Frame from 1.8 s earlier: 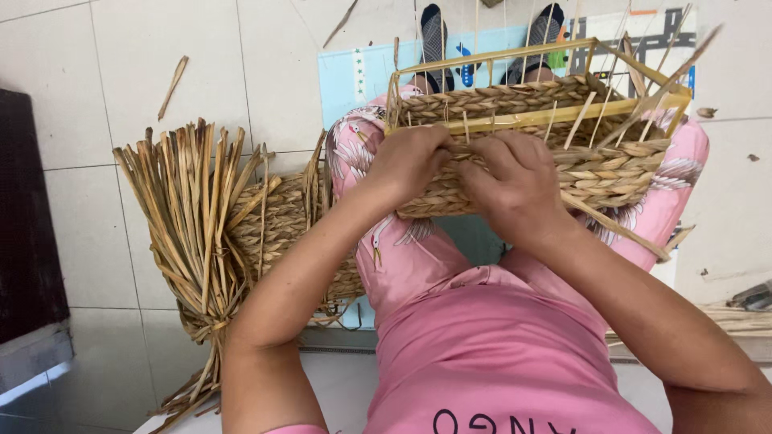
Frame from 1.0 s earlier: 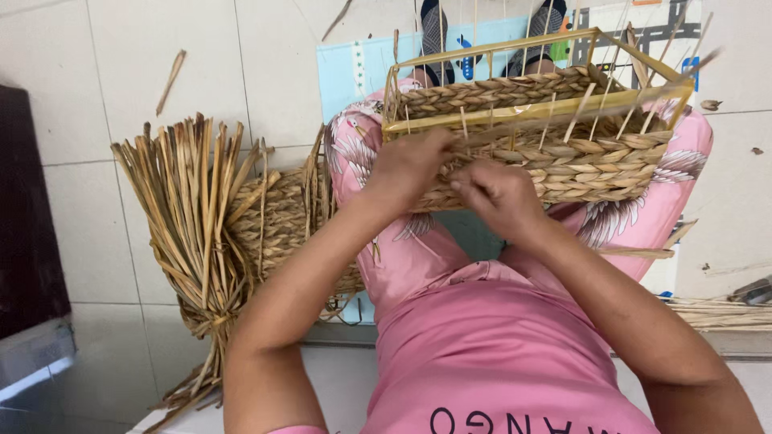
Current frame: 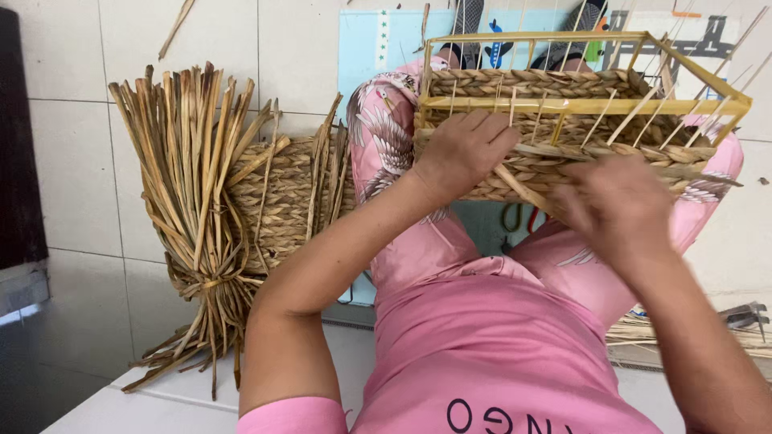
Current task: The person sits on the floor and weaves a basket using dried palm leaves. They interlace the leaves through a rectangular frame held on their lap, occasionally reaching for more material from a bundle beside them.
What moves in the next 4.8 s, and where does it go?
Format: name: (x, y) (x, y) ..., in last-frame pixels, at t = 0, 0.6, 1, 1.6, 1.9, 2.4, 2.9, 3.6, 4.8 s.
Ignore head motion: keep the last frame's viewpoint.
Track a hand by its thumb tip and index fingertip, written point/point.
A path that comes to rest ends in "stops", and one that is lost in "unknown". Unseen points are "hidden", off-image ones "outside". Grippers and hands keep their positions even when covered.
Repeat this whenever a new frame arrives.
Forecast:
rectangular woven basket with frame: (573, 127) (566, 128) (576, 128) (569, 128) (574, 130) (570, 132) (567, 131) (541, 123) (553, 116)
left hand: (499, 147)/(505, 138) (503, 142)/(502, 142) (496, 157)/(503, 148) (504, 143)/(503, 138) (510, 140)/(517, 127) (520, 144)/(524, 133) (511, 143)/(515, 129) (432, 137)/(427, 113) (310, 194)/(302, 199)
right hand: (560, 189)/(573, 170) (574, 136)/(581, 131) (520, 145)/(515, 126) (558, 157)/(568, 146) (571, 167)/(576, 157) (559, 161)/(558, 151) (524, 165)/(526, 154) (594, 162)/(618, 162) (598, 178)/(610, 177)

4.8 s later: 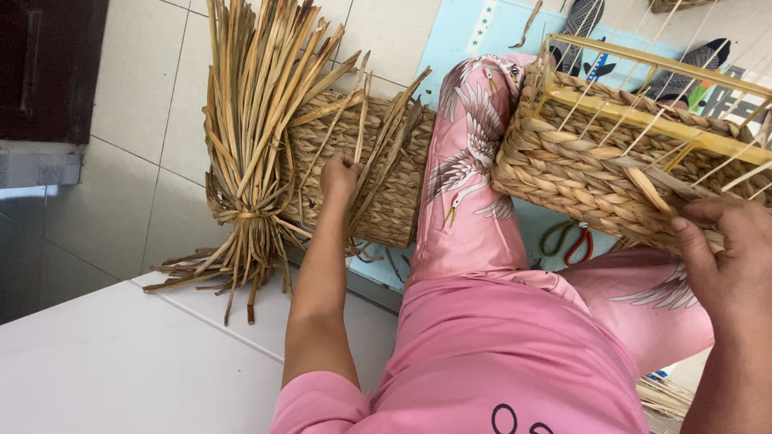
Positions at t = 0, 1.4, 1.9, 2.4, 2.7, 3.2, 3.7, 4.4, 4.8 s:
rectangular woven basket with frame: (651, 151) hidden (676, 165) (679, 167) (664, 162) (673, 166) (669, 162) stops
long dried palm leaf strip: (359, 139) (710, 224) (734, 251) (756, 252) (739, 237) (756, 249) (756, 223) (753, 110) outside
left hand: (361, 163)/(352, 165) (582, 189)/(591, 173) (608, 208)/(611, 198) (605, 190)/(602, 185) (605, 181)/(605, 178) (628, 179)/(628, 162) (626, 172)/(646, 159) (608, 168)/(613, 146) (608, 170)/(611, 150)

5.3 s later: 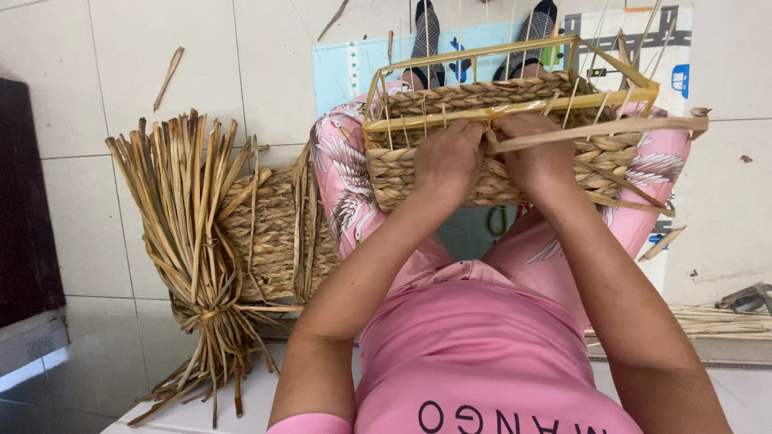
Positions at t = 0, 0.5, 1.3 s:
long dried palm leaf strip: (597, 129) (447, 231) (383, 156)
right hand: (496, 136)/(499, 131) (528, 140)/(528, 136) (545, 142)/(558, 140)

